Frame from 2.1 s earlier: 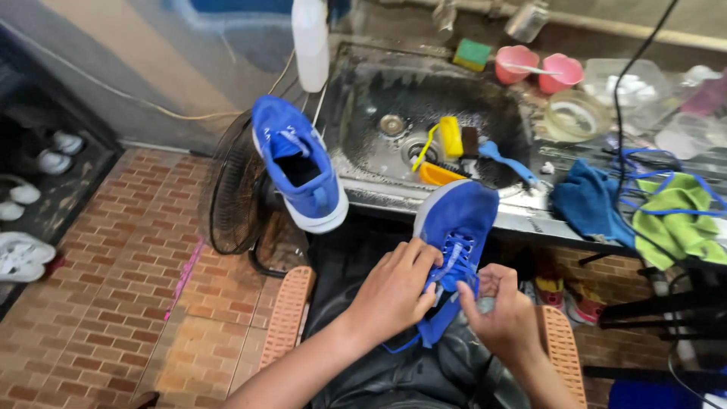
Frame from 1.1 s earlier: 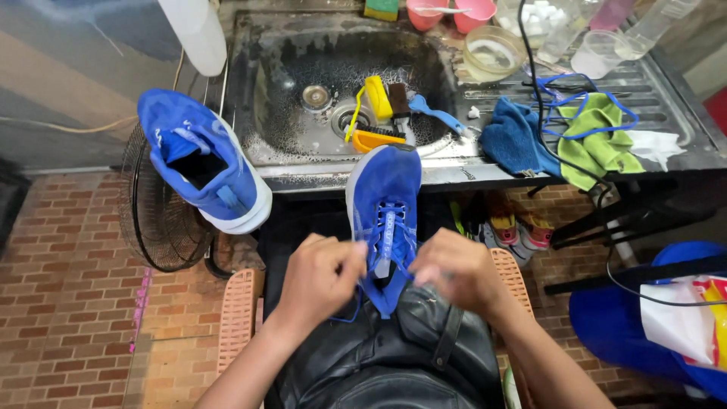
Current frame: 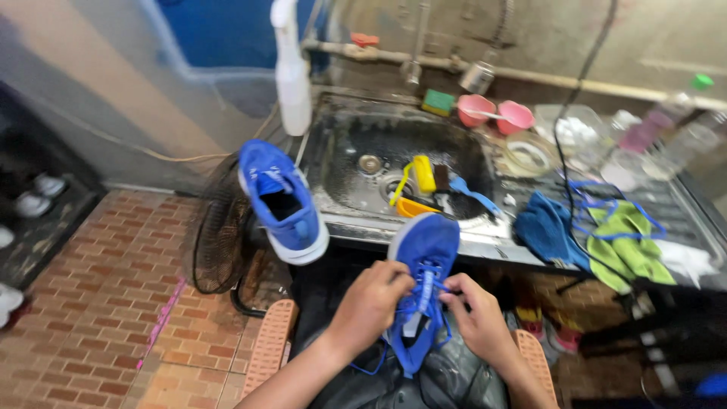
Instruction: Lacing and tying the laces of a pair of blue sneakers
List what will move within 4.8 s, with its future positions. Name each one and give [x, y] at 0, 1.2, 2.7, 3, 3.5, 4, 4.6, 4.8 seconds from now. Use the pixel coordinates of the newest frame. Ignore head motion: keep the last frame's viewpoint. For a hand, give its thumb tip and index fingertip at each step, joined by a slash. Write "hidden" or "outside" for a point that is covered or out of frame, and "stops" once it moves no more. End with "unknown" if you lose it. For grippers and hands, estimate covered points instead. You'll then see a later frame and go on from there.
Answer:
blue shoelace: [426, 286] [429, 276] [434, 274] [430, 276] [433, 269] [467, 281] [429, 287] [422, 284]
left hand: [403, 294]/[410, 288] [387, 265]/[393, 273] [402, 287]/[392, 282] [408, 275]/[405, 274] [409, 231]/[406, 238] [405, 319]/[407, 301] [422, 290]/[408, 263] [407, 298]/[401, 264]
right hand: [443, 293]/[444, 293] [480, 269]/[473, 273] [493, 296]/[491, 263] [449, 293]/[454, 295] [437, 311]/[446, 305] [446, 315]/[457, 302] [442, 298]/[448, 279] [439, 294]/[440, 280]

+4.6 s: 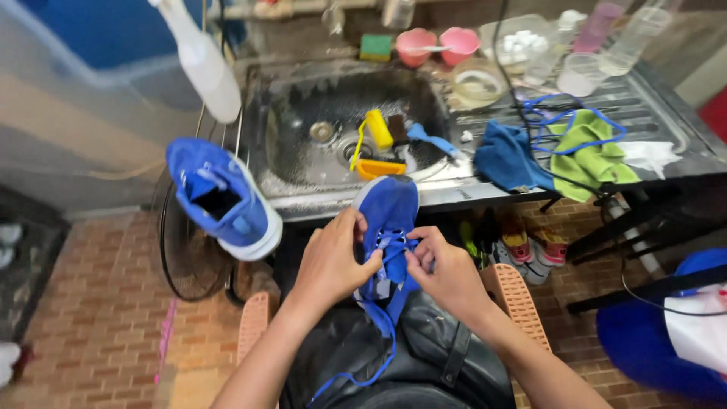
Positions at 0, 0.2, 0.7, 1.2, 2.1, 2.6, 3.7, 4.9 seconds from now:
blue sneaker with white sole: [387, 241] [386, 243] [391, 242] [386, 246] [389, 241] [385, 245] [368, 253] [385, 245]
blue shoelace: [393, 250] [387, 248] [382, 243] [384, 253] [386, 238] [390, 236] [397, 236] [372, 268]
left hand: [383, 256]/[363, 232] [370, 267]/[358, 234] [357, 261]/[351, 242] [339, 267]/[336, 252] [367, 252]/[359, 246] [360, 241]/[352, 246] [328, 213]/[322, 215] [327, 343]/[343, 268]
right hand: [409, 257]/[410, 238] [405, 254]/[403, 240] [401, 251]/[399, 239] [406, 255]/[406, 249] [391, 243]/[401, 228] [415, 232]/[418, 230] [476, 229]/[487, 226] [403, 288]/[418, 267]

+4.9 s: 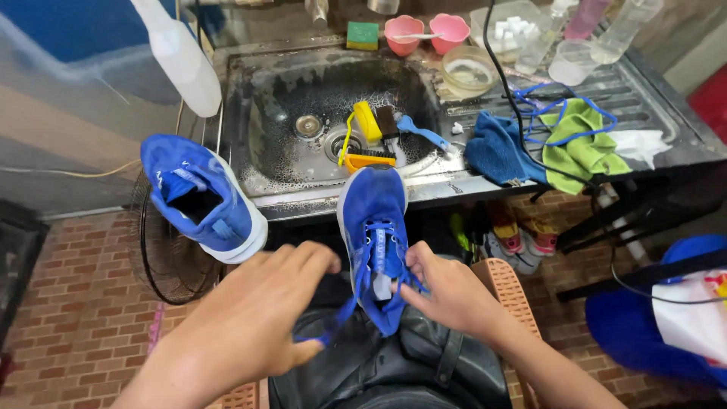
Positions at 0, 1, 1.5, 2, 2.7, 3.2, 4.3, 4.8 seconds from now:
blue sneaker with white sole: [377, 243] [393, 236] [373, 253] [380, 242] [374, 248] [374, 248] [717, 93] [683, 115]
blue shoelace: [363, 273] [514, 176] [434, 220] [465, 241] [640, 32] [535, 100] stops
left hand: [318, 354]/[333, 275] [368, 271]/[344, 227] [305, 234]/[315, 227] [372, 265]/[368, 263] [234, 294]/[232, 273] [225, 300]/[234, 286] [236, 253]/[152, 233] [256, 243]/[138, 233]
right hand: [397, 290]/[411, 268] [482, 210]/[441, 182] [380, 244]/[389, 229] [448, 244]/[448, 229] outside [411, 313]/[419, 281] outside unknown

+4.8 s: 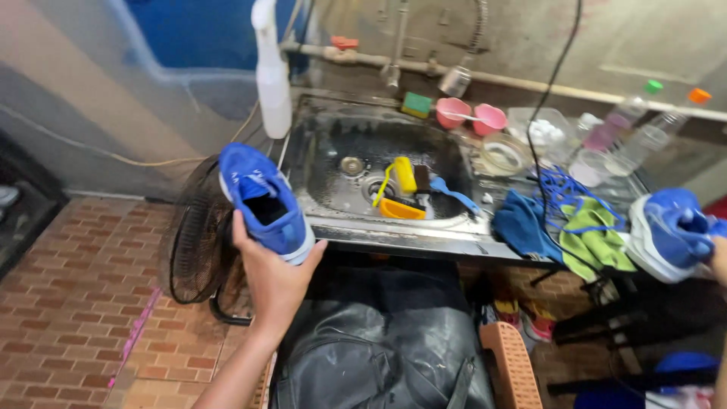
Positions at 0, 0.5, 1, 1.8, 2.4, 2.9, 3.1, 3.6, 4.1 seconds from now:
blue sneaker with white sole: [696, 217] [656, 228] stops
blue sneaker with white sole: [266, 204] [271, 198] [411, 276] [412, 294] [399, 268] [367, 261] [369, 261] [369, 262] [356, 264]
left hand: [321, 245]/[231, 212] [294, 243]/[222, 215] [395, 351]/[361, 281] [377, 320]/[365, 315] [400, 328]/[383, 278] [362, 305]/[341, 260] [358, 302]/[335, 257] [350, 293]/[338, 257] [353, 303]/[339, 255]

